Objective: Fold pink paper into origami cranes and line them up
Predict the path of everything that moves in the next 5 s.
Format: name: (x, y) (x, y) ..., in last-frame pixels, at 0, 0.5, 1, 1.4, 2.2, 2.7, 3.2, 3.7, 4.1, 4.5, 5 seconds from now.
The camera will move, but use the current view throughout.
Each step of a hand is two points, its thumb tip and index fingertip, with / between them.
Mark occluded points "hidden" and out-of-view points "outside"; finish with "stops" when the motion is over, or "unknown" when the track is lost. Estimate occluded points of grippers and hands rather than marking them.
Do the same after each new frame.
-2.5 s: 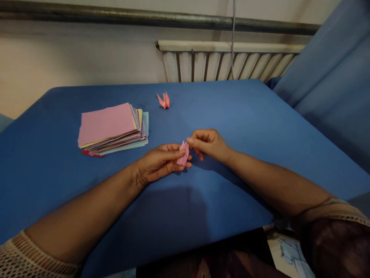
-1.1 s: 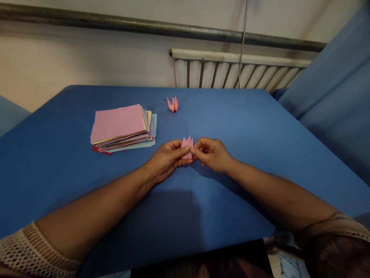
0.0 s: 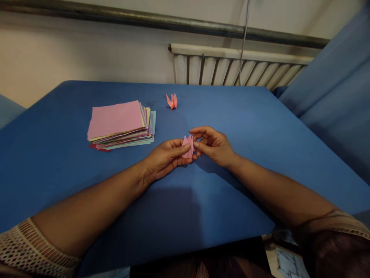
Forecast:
right hand: (192, 146)/(191, 134) (194, 147)/(188, 139) (195, 148)/(193, 143) (197, 148)/(195, 147) (197, 147)/(193, 148) (199, 146)/(196, 149) (199, 146)/(196, 149) (197, 146)/(194, 148) (196, 146)/(193, 147) (195, 147)/(196, 150) (194, 145)/(196, 149)

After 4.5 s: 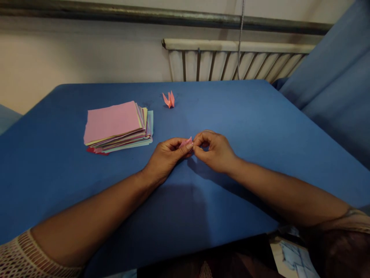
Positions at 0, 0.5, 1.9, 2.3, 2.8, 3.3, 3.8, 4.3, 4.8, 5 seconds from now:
light pink origami crane: (187, 144) (184, 145) (184, 145) (182, 147) (181, 143) (183, 152) (183, 151) (186, 151) (180, 150) (181, 150)
left hand: (195, 145)/(193, 146) (191, 141)/(190, 147) (191, 142)/(191, 147) (191, 143)/(186, 149) (190, 141)/(186, 143) (190, 142)/(187, 145) (191, 141)/(187, 145) (191, 141)/(189, 146) (187, 140)/(186, 149) (188, 140)/(187, 149)
right hand: (195, 147)/(196, 149) (193, 144)/(196, 149) (194, 146)/(193, 148) (192, 149)/(192, 150) (186, 150)/(188, 151) (190, 154)/(192, 154) (189, 148)/(191, 150) (193, 148)/(195, 150) (188, 150)/(189, 152) (185, 151)/(188, 152)

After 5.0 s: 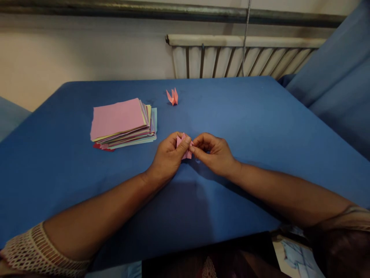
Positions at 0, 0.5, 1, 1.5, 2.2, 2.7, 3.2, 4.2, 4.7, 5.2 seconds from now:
left hand: (191, 137)/(190, 146) (193, 138)/(191, 142) (193, 139)/(191, 145) (193, 138)/(190, 146) (193, 138)/(190, 144) (192, 136)/(192, 138) (193, 138)/(190, 138) (190, 143)/(190, 140) (194, 145)/(193, 141) (193, 142)/(190, 141)
right hand: (188, 148)/(192, 149) (191, 142)/(195, 147) (193, 140)/(195, 146) (195, 136)/(195, 146) (193, 138)/(195, 146) (192, 145)/(197, 147) (192, 140)/(197, 143) (195, 139)/(196, 142) (193, 143)/(196, 145) (193, 145)/(194, 146)

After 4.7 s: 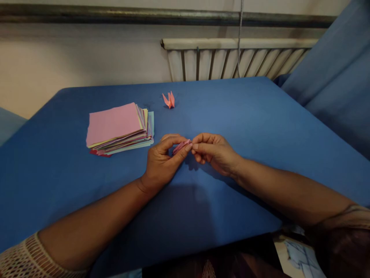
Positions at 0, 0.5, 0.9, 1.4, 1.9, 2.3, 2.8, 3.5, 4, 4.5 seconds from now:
left hand: (192, 147)/(191, 144) (191, 145)/(188, 144) (189, 142)/(185, 150) (192, 141)/(187, 145) (192, 141)/(187, 143) (191, 140)/(187, 149) (192, 142)/(188, 145) (192, 143)/(189, 146) stops
right hand: (191, 146)/(193, 148) (190, 148)/(192, 149) (187, 150)/(190, 148) (190, 148)/(189, 149) (192, 147)/(189, 149) (190, 151)/(188, 153) (189, 147)/(193, 151) stops

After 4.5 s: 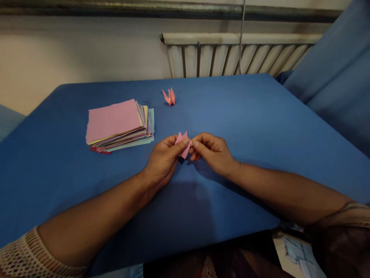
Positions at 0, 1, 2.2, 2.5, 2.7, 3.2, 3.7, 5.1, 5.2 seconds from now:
light pink origami crane: (183, 145) (183, 145) (185, 139) (186, 139) (186, 140) (187, 141) (188, 139) (190, 141) (191, 142)
left hand: (192, 139)/(190, 145) (192, 140)/(188, 148) (190, 139)/(185, 136) (189, 139)/(185, 136) (189, 140)/(186, 137) (188, 141)/(186, 139) (184, 137)/(183, 138) (185, 138)/(187, 131) (189, 143)/(190, 134)
right hand: (190, 141)/(192, 148) (187, 149)/(191, 150) (189, 139)/(194, 139) (189, 139)/(193, 138) (190, 138)/(193, 138) (192, 139)/(194, 141) (192, 137)/(194, 138) stops

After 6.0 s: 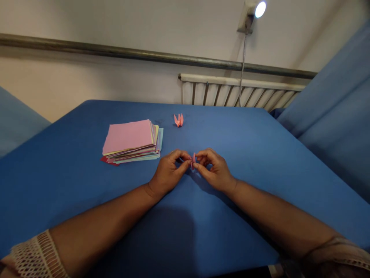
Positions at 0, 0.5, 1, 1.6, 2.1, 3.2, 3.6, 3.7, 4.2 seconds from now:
right hand: (195, 164)/(196, 158) (196, 163)/(197, 161) (195, 166)/(195, 166) (197, 164)/(197, 164) (199, 161)/(198, 163) (201, 158)/(200, 159) (199, 160)/(198, 160) (200, 158)/(198, 158) (200, 156)/(201, 156)

